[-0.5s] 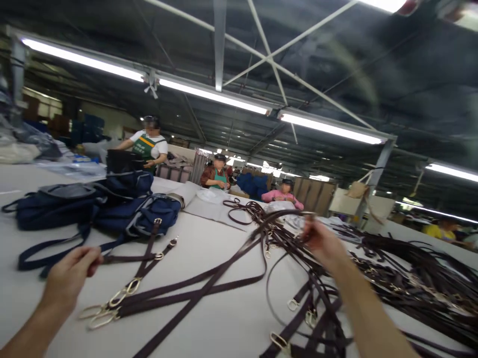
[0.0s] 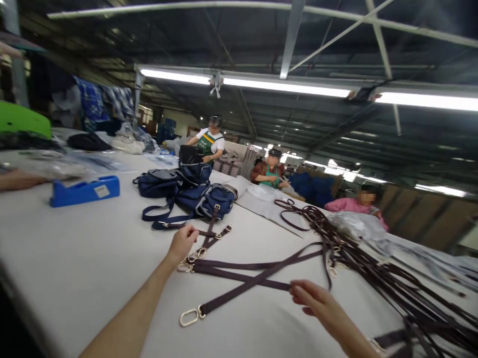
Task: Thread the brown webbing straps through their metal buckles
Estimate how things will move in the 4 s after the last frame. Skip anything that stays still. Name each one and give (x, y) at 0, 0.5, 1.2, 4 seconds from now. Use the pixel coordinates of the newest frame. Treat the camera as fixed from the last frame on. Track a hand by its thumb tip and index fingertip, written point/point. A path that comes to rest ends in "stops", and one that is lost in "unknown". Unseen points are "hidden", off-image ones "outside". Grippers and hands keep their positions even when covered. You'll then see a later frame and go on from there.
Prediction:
long brown strap with gold clasp: (263, 275) (263, 275) (269, 267) (203, 241)
left hand: (199, 232)/(196, 238) (189, 235)/(195, 239) (210, 247)/(210, 252) (187, 218)/(192, 219)
right hand: (293, 286)/(289, 285) (223, 276)/(219, 266) (207, 314)/(203, 302) unknown

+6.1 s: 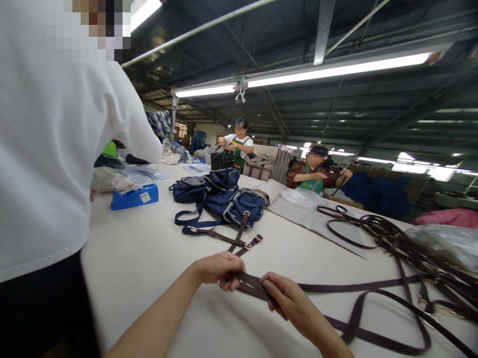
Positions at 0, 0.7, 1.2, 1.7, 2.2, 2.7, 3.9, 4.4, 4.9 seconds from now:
long brown strap with gold clasp: (273, 292) (294, 289) (304, 281) (307, 286) (297, 284) (264, 277) (268, 281) (271, 285) (285, 276)
short brown buckle strap: (248, 247) (248, 247) (240, 246) (249, 250) (266, 297) (254, 268) (244, 265) (247, 300) (249, 295)
left hand: (244, 261)/(244, 276) (215, 251)/(224, 254) (223, 257)/(230, 258) (234, 258)/(250, 256) (261, 289)/(269, 290) (255, 275)/(258, 257) (257, 252)/(264, 261) (265, 299)/(270, 300) (274, 291)/(270, 280)
right hand: (264, 281)/(262, 294) (279, 276)/(285, 292) (287, 272)/(293, 283) (295, 261)/(300, 277) (292, 265)/(291, 277) (259, 275)/(250, 285) (267, 264)/(258, 289) (253, 270)/(251, 270) (290, 255)/(277, 262)

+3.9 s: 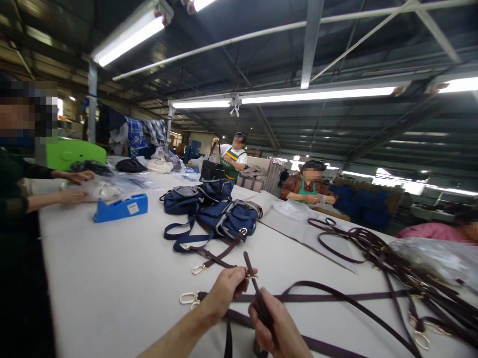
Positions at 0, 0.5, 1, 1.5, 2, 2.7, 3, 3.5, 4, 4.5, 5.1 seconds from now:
long brown strap with gold clasp: (261, 303) (266, 308) (279, 297) (281, 297) (279, 291) (277, 289) (268, 289) (264, 291) (272, 287) (267, 288) (238, 283)
short brown buckle strap: (238, 288) (243, 328) (245, 322) (247, 326) (246, 318) (245, 312) (242, 309) (246, 310) (240, 312) (233, 318) (227, 306)
left hand: (250, 271)/(258, 280) (259, 325)/(264, 326) (268, 315)/(264, 302) (261, 319)/(260, 305) (262, 299)/(265, 294) (259, 303)/(261, 295) (257, 301)/(259, 296) (258, 285)/(255, 286) (252, 290)/(257, 288) (253, 291)/(256, 288) (252, 282)/(252, 284)
right hand: (261, 284)/(251, 313) (247, 291)/(244, 291) (284, 273)/(270, 281) (269, 289)/(266, 291) (278, 279)/(279, 283) (272, 281)/(271, 283) (263, 286)/(257, 287) (263, 283)/(251, 286) (268, 280)/(265, 281) (264, 282)/(261, 286) (268, 284)/(260, 276)

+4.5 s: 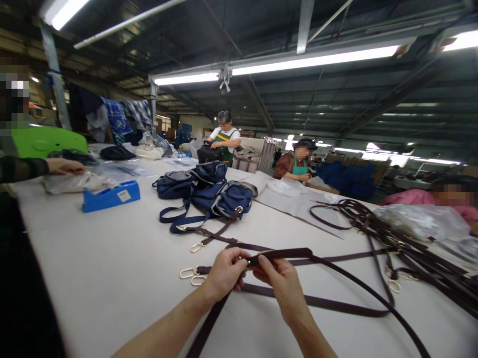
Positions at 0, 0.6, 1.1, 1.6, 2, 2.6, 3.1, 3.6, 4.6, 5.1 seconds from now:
long brown strap with gold clasp: (261, 259) (233, 256) (247, 263) (254, 266) (265, 270) (275, 278) (275, 282) (260, 278) (254, 274) (250, 273)
short brown buckle strap: (228, 288) (222, 278) (229, 283) (233, 301) (235, 289) (244, 271) (248, 272) (244, 272) (241, 271) (238, 271)
left hand: (248, 262)/(252, 259) (247, 254)/(247, 256) (250, 268)/(256, 259) (259, 306)/(263, 288) (257, 287)/(258, 278) (253, 281)/(256, 267) (256, 283)/(258, 271) (253, 283)/(255, 270) (248, 282)/(252, 266) (242, 281)/(242, 269)
right hand: (259, 254)/(256, 257) (262, 254)/(255, 248) (263, 259)/(261, 269) (255, 265)/(243, 246) (264, 252)/(259, 260) (266, 265)/(268, 275) (260, 262)/(266, 277) (258, 254)/(261, 269) (256, 255)/(249, 263) unknown

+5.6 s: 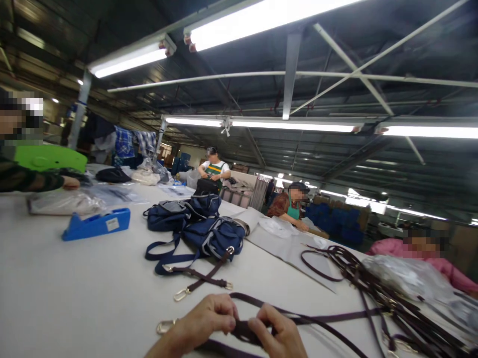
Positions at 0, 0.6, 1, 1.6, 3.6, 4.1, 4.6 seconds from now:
long brown strap with gold clasp: (246, 332) (240, 318) (238, 320) (250, 323) (231, 315) (290, 317) hidden
short brown buckle strap: (234, 329) (222, 313) (226, 317) (231, 314) (213, 288) (256, 275) hidden
left hand: (232, 330)/(230, 331) (230, 298)/(218, 305) (241, 340)/(244, 300) (237, 329)/(240, 320) (210, 285)/(210, 280) (179, 249)/(180, 249) (197, 264)/(198, 267)
right hand: (251, 315)/(262, 334) (246, 330)/(249, 343) (241, 320)/(243, 328) (253, 307)/(252, 329) outside (275, 309)/(276, 325) (371, 347)/(358, 352)

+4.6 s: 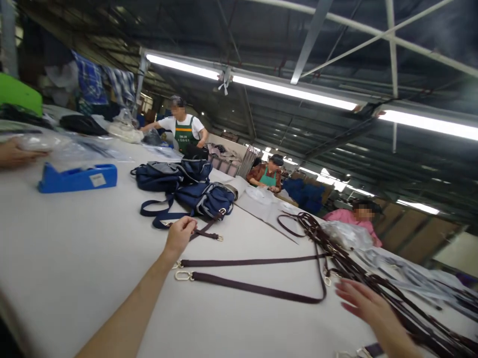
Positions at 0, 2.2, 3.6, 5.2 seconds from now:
long brown strap with gold clasp: (269, 292) (202, 238) (256, 266) (255, 268)
left hand: (196, 222)/(197, 225) (183, 216)/(186, 214) (261, 294)/(262, 306) (197, 247)/(197, 238)

